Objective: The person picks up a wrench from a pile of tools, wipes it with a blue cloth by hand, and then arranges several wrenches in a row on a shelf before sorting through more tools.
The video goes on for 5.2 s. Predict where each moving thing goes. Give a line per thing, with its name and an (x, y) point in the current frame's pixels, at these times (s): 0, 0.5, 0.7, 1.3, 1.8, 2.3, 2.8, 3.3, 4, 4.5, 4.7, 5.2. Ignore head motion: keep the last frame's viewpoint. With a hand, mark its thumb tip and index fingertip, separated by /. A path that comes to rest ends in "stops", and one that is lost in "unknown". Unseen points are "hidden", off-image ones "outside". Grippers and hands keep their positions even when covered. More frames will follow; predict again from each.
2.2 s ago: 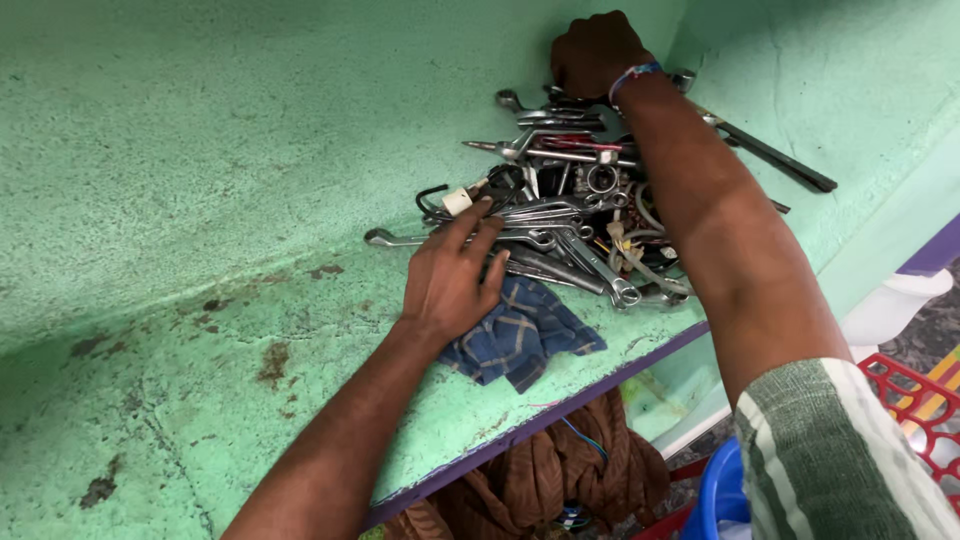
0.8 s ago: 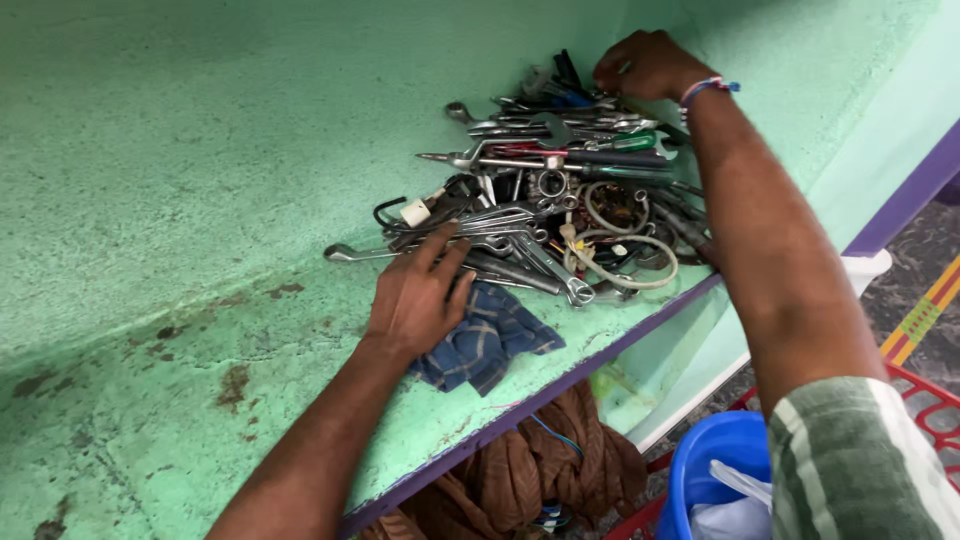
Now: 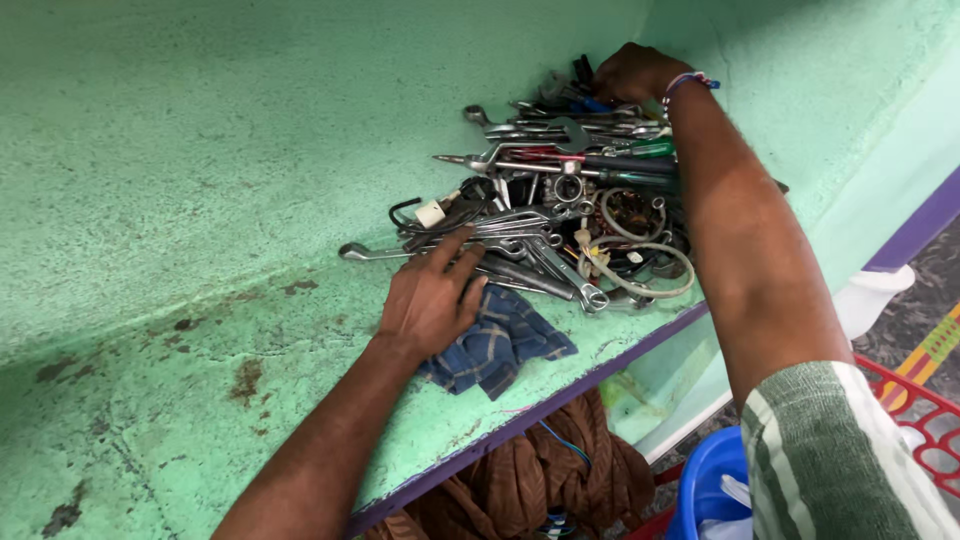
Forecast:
bunch of three open-end wrenches: hidden hidden hidden (571, 93) (589, 76) (524, 34) (356, 282) (311, 365) (334, 371) stops
left hand: (481, 282)/(479, 247) (482, 283)/(480, 249) (482, 284)/(480, 251) (478, 286)/(475, 253) (479, 286)/(476, 253) (477, 286)/(474, 250) (311, 221)/(311, 203) (288, 289)/(280, 295) (289, 308)/(286, 303) (321, 269)/(321, 256) (368, 241)/(365, 221) (486, 287)/(472, 247)
right hand: (597, 103)/(593, 91) (602, 105)/(590, 90) (602, 105)/(588, 93) (599, 107)/(583, 92) (598, 92)/(593, 75) (541, 46)/(526, 25) (398, 250)/(341, 266) (340, 354)/(288, 367) (374, 328)/(335, 340) (373, 272)/(350, 267) (391, 235)/(374, 228) (486, 140)/(468, 118)

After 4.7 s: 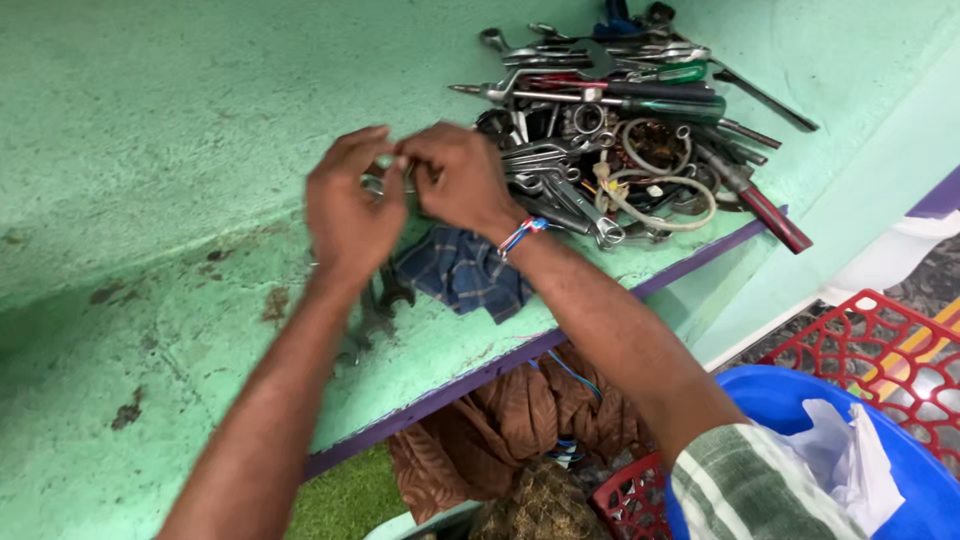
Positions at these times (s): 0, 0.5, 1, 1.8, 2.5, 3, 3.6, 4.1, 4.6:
small silver open-end wrench: (557, 35) (557, 35) (557, 35) (549, 33) (534, 12) (435, 121) (296, 275) (308, 295) (312, 280)
left hand: (396, 164)/(393, 143) (509, 219)/(498, 178) (524, 225)/(522, 180) (529, 230)/(535, 196) (529, 233)/(533, 197) (548, 243)/(540, 213) (537, 252)/(529, 216) (540, 247)/(530, 213) (528, 239)/(519, 204)
right hand: (419, 161)/(402, 152) (516, 64)/(500, 39) outside (558, 44)/(558, 35) (550, 27)/(551, 24) unknown

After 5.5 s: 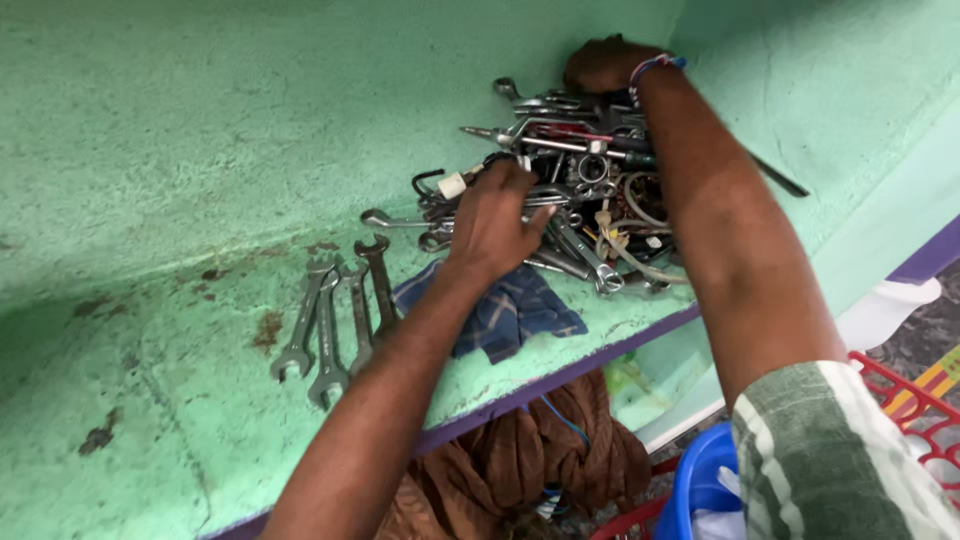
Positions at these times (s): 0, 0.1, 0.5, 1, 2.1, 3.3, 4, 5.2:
dark rusty open-end wrench: hidden hidden hidden hidden (494, 118) (339, 301) (340, 303) (342, 317)
left hand: (547, 217)/(534, 183) (544, 219)/(531, 186) (544, 230)/(534, 198) (541, 235)/(532, 203) (478, 160)/(487, 139) (322, 243)/(321, 268) (327, 249)/(324, 269) (517, 207)/(511, 192)
right hand: (572, 79)/(575, 84) (576, 82)/(583, 94) (549, 78)/(576, 96) (548, 84)/(575, 91) (469, 55)/(472, 65) (354, 239)/(349, 238) (348, 268)/(343, 245) (610, 125)/(611, 90)

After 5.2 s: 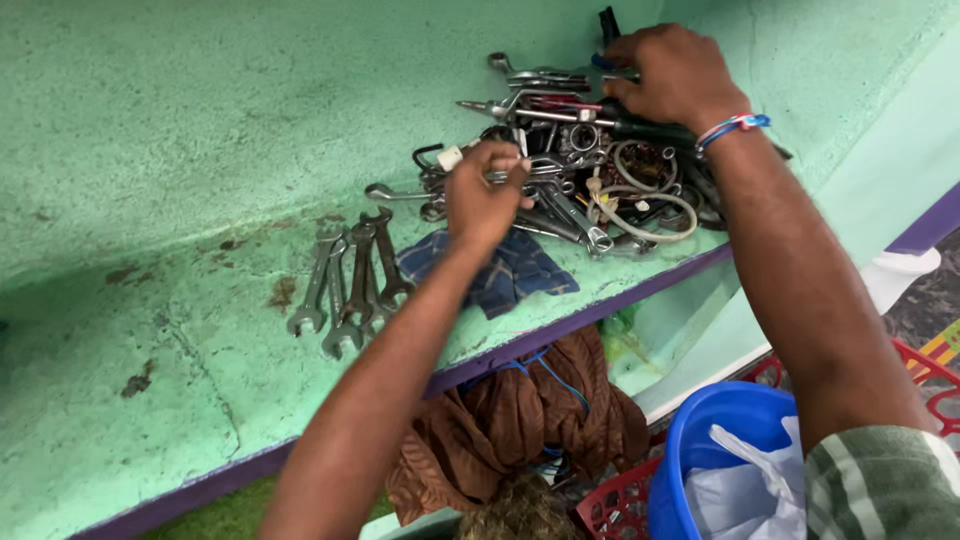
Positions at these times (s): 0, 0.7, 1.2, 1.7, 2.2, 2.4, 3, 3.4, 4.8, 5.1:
medium chrome open-end wrench: hidden (601, 71) (591, 60) (581, 37) (490, 98) (433, 144) (259, 256) (285, 246) (287, 276) (287, 276)
left hand: (523, 166)/(517, 153) (527, 201)/(529, 181) (528, 203)/(528, 183) (530, 204)/(531, 184) (541, 204)/(535, 180) (443, 143)/(462, 152) (269, 240)/(264, 241) (299, 261)/(278, 255) (494, 119)/(488, 128) (499, 139)/(493, 127)
right hand: (610, 90)/(610, 58) (631, 85)/(625, 67) (623, 63)/(624, 53) (622, 48)/(617, 37) (554, 93)/(550, 83) (491, 151)/(484, 145) (411, 243)/(410, 232) (416, 250)/(416, 241) (484, 162)/(489, 155) (502, 134)/(503, 119)

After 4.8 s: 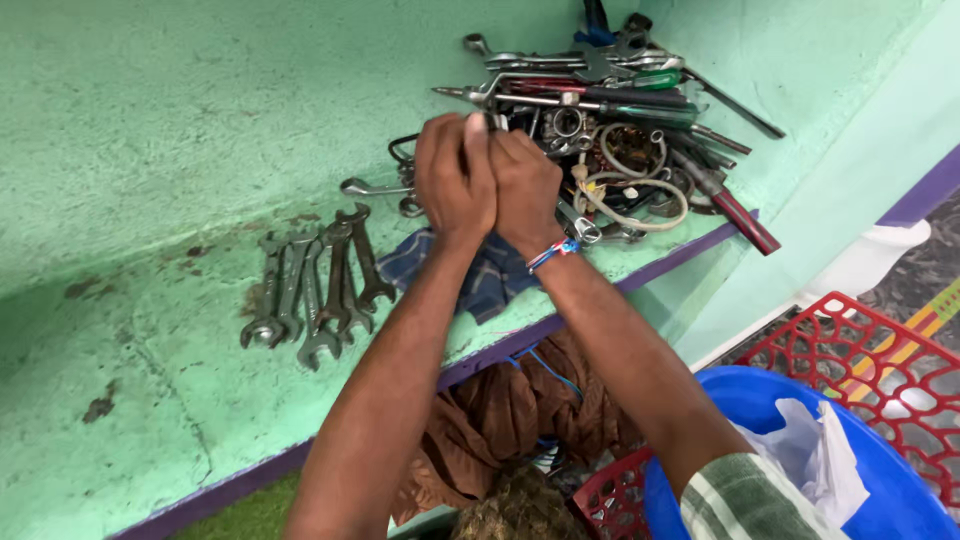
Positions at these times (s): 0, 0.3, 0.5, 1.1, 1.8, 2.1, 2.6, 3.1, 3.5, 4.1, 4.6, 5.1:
large silver open-end wrench: hidden hidden hidden (602, 66) (620, 40) (648, 17) (617, 14) (468, 108) (318, 158) (246, 232) (195, 283) (210, 279)
left hand: (483, 116)/(476, 126) (489, 138)/(482, 125) (502, 145)/(488, 132) (513, 152)/(496, 144) (520, 156)/(501, 149) (522, 160)/(502, 151) (537, 164)/(511, 140) (491, 185)/(456, 144) (317, 220)/(296, 201) (270, 245)/(258, 244) (204, 287)/(189, 274) (222, 285)/(205, 268)
right hand: (473, 161)/(479, 153) (492, 132)/(493, 116) (543, 97)/(555, 64) (582, 92)/(584, 37) (612, 63)/(607, 22) (649, 36)/(646, 4) (614, 50)/outside (528, 19)/(482, 15) (385, 78)/(334, 52) (271, 184)/(276, 157) (285, 254)/(286, 242) (287, 265)/(285, 252)

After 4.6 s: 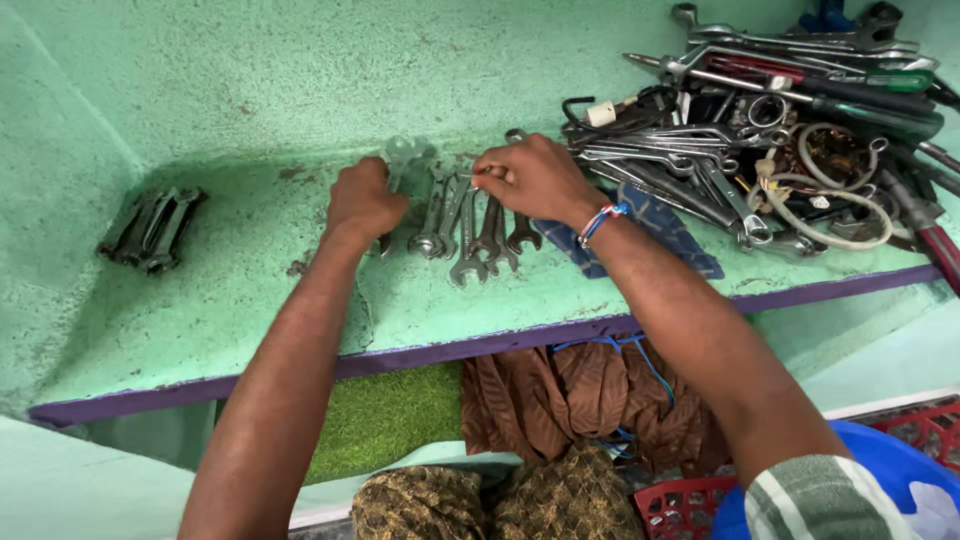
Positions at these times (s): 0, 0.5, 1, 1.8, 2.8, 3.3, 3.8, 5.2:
large silver open-end wrench: (390, 192) (401, 191) (415, 199) (426, 201) stops
bunch of large steel wrenches: hidden hidden (808, 33) (808, 33) (783, 41) (785, 41) (781, 34) outside
left hand: (395, 198)/(384, 183) (408, 200)/(397, 182) (432, 197)/(405, 193) (590, 108)/(609, 89) (687, 168)/(693, 120) (689, 172)/(693, 125) stops
right hand: (477, 183)/(478, 172) (477, 193)/(476, 181) (477, 193)/(475, 181) (612, 102)/(615, 94) (792, 62)/(781, 28) (792, 66)/(791, 26) (805, 46)/(787, 22) (825, 9)/outside

